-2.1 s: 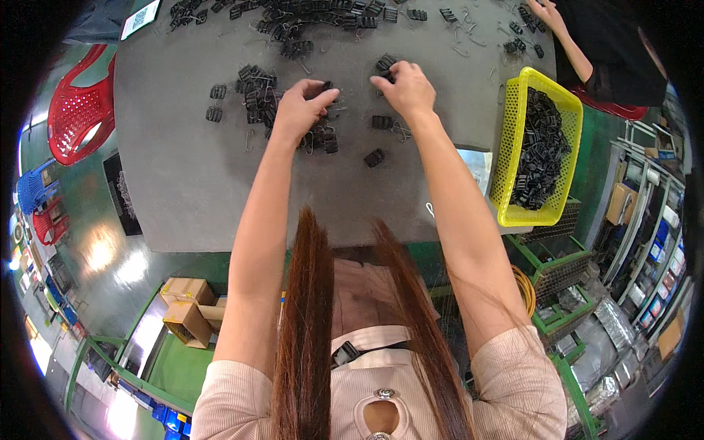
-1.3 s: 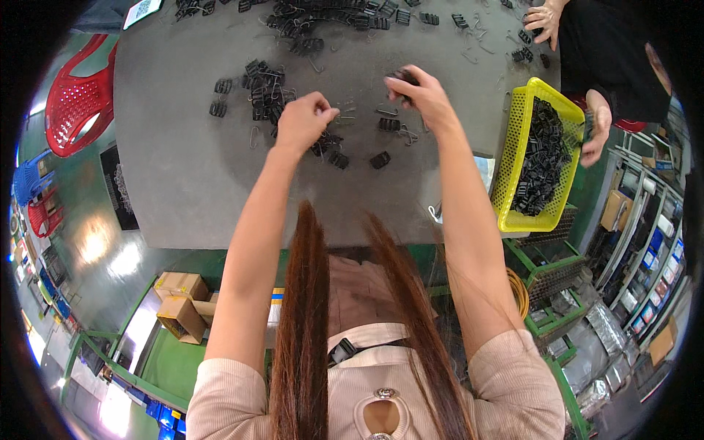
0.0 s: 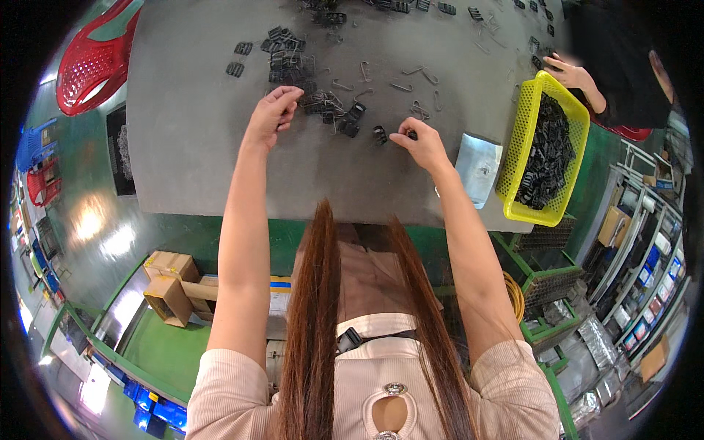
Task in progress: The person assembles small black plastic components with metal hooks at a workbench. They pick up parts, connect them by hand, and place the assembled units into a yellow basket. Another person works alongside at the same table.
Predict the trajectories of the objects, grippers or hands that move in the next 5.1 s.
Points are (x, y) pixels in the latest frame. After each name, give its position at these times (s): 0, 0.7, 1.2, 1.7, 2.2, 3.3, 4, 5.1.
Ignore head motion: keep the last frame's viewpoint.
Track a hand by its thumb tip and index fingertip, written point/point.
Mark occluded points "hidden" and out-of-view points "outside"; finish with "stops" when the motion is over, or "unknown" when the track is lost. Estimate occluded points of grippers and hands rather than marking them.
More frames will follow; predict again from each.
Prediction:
handful of black plastic clips: (410, 134) (398, 109) (357, 58) (352, 60) (348, 62) (562, 175) hidden hidden
handful of black plastic clips: hidden (274, 135) (239, 74) (227, 62) (235, 85) (543, 156) hidden hidden
small pile of black clips and hooks: (288, 60) (288, 60) (288, 60) (288, 60) (288, 60) (288, 60) (301, 79) (340, 86)
left hand: (298, 94)/(298, 97) (277, 114)/(284, 118) (244, 71)/(235, 73) (237, 51)/(237, 51) (248, 80)/(251, 81) (552, 170)/(535, 141) (300, 58)/(295, 38) (237, 73)/(231, 77)
right hand: (393, 138)/(403, 132) (389, 88)/(389, 94) (345, 37)/(344, 50) (294, 34)/(311, 28) (345, 56)/(352, 55) (565, 171)/(571, 170) (304, 88)/(307, 59) (388, 78)/(394, 66)

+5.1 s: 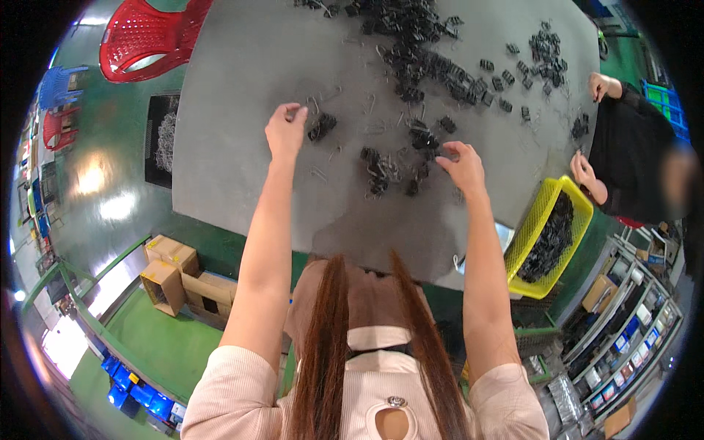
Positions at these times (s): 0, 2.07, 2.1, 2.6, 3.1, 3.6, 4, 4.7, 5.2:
handful of black plastic clips: (447, 153) (389, 149) (387, 152) (351, 170) (474, 196) (451, 179) (435, 158) (428, 148) (485, 184)
handful of black plastic clips: (290, 115) (333, 146) (334, 149) (306, 180) (321, 188) hidden hidden (330, 159) (338, 164)
left hand: (308, 113)/(300, 113) (337, 153)/(335, 153) (338, 155)/(336, 155) (304, 183)/(318, 172) (329, 183)/(327, 176) (417, 173)/(407, 164) (364, 151)/(355, 145) (331, 141)/(340, 139) (415, 149)/(411, 132)
right hand: (441, 158)/(448, 147) (369, 131)/(368, 133) (365, 134)/(364, 136) (350, 176)/(357, 161) (487, 193)/(476, 174) (447, 156)/(440, 157) (432, 168)/(439, 159) (421, 151)/(431, 146) (488, 180)/(491, 185)

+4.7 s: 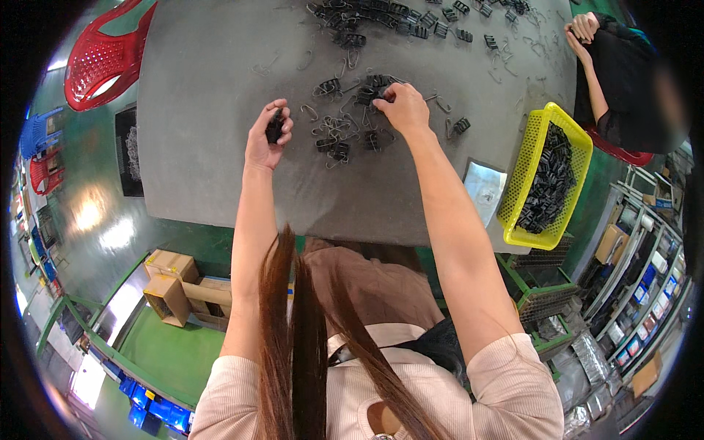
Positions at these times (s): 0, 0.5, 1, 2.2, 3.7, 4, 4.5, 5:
handful of black plastic clips: (385, 98) (460, 126) (436, 152) (433, 159) (384, 77) (389, 110) (334, 147) hidden
handful of black plastic clips: (274, 126) (284, 131) (293, 135) (349, 173) (331, 90) (322, 84) (271, 135) (270, 169)
left hand: (271, 108)/(282, 104) (369, 99)/(360, 83) (318, 117)/(314, 121) (354, 153)/(356, 158) (333, 98)/(323, 85) (338, 88)/(334, 79) (278, 108)/(282, 112) (268, 141)/(273, 140)
right hand: (378, 101)/(389, 96) (462, 120)/(468, 127) (431, 139)/(427, 139) (426, 161)/(427, 162) (370, 81)/(387, 76) (388, 108)/(390, 102) (333, 155)/(339, 147) (360, 125)/(359, 125)

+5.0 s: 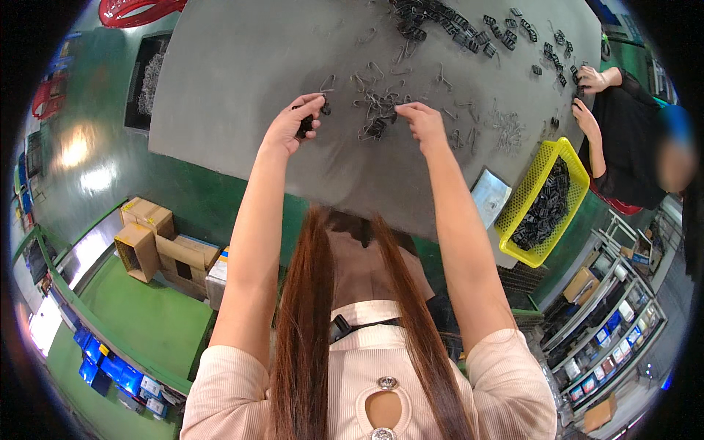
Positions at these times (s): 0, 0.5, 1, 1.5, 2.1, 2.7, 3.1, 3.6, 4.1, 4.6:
handful of black plastic clips: hidden hidden hidden (430, 137) (556, 224) hidden hidden hidden hidden hidden
handful of black plastic clips: (306, 123) (322, 141) (372, 125) (362, 131) (552, 203) hidden hidden hidden hidden hidden
left hand: (314, 96)/(316, 97) (316, 119)/(334, 122) (377, 131)/(365, 121) (380, 121)/(380, 122) (556, 211)/(551, 192) (404, 137)/(410, 116) (406, 138)/(413, 117) (407, 139)/(415, 119) (426, 159)/(439, 140) (479, 95)/(482, 73)
right hand: (401, 109)/(397, 109) (409, 119)/(417, 117) (421, 133)/(427, 130) (411, 129)/(408, 132) (568, 221)/(563, 217) (514, 124)/(537, 130) (523, 118)/(541, 125) (523, 108)/(537, 105) (479, 145)/(488, 133) (517, 240)/(521, 231)

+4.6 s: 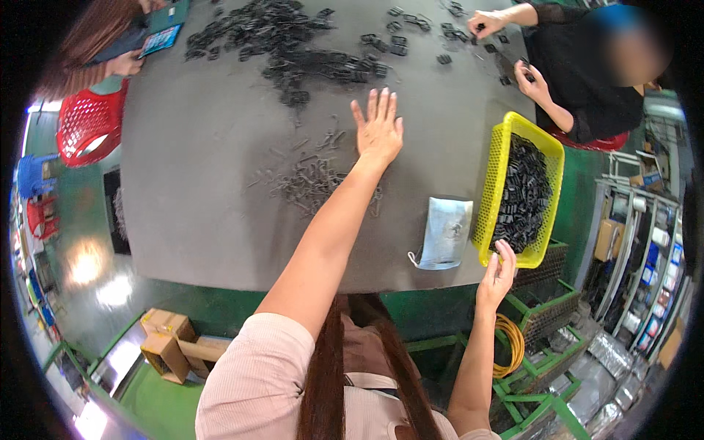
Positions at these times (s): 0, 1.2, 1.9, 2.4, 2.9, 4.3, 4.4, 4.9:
pile of metal hooks: (310, 183) (213, 170) (111, 214) (110, 203) hidden hidden hidden hidden
large pile of black clips and hooks: (280, 44) (280, 44) (280, 44) (280, 44) (277, 35) (311, 73) (315, 71) (313, 59)
left hand: (399, 120)/(392, 95) (234, 182)/(217, 161) (125, 228)/(113, 223) (172, 111)/(163, 100) (235, 12)/outside (258, 204)/(265, 190) (245, 207)/(251, 195) (238, 199)/(241, 187)
right hand: (496, 256)/(498, 244) (214, 141)/(218, 117) (107, 217)/(104, 205) (314, 127)/(331, 112) (309, 141)/(323, 118) (305, 149)/(329, 127) (304, 126)/(323, 106) (350, 51)/(367, 44)

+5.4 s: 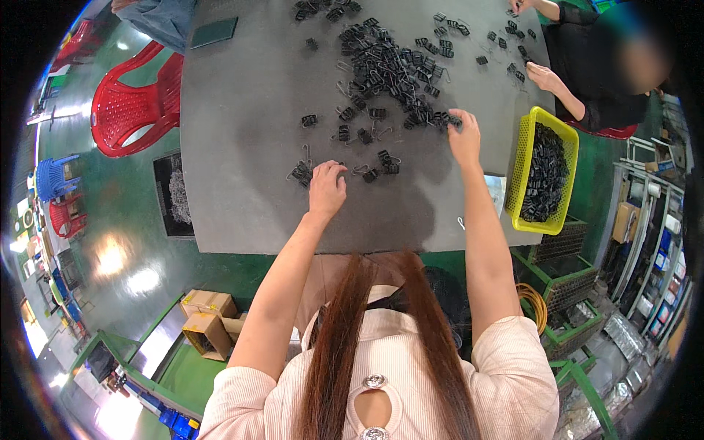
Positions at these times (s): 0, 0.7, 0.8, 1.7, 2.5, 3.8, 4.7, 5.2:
handful of black plastic clips: hidden (337, 165) (337, 170) (329, 131) (306, 118) (363, 152) (312, 164) (312, 164)
handful of black plastic clips: hidden hidden hidden (378, 109) (362, 133) (420, 152) (382, 137) (423, 167)
left hand: (341, 181)/(344, 170) (332, 170)/(337, 170) (331, 167)/(336, 170) (324, 131)/(325, 137) (318, 119)/(310, 116) (364, 161)/(361, 148) (321, 149)/(324, 154) (316, 149)/(322, 152)
right hand: (452, 124)/(453, 111) (404, 147)/(401, 136) (400, 140)/(399, 131) (367, 114)/(371, 113) (349, 137)/(355, 134) (421, 136)/(408, 140) (381, 138)/(383, 135) (414, 158)/(415, 159)

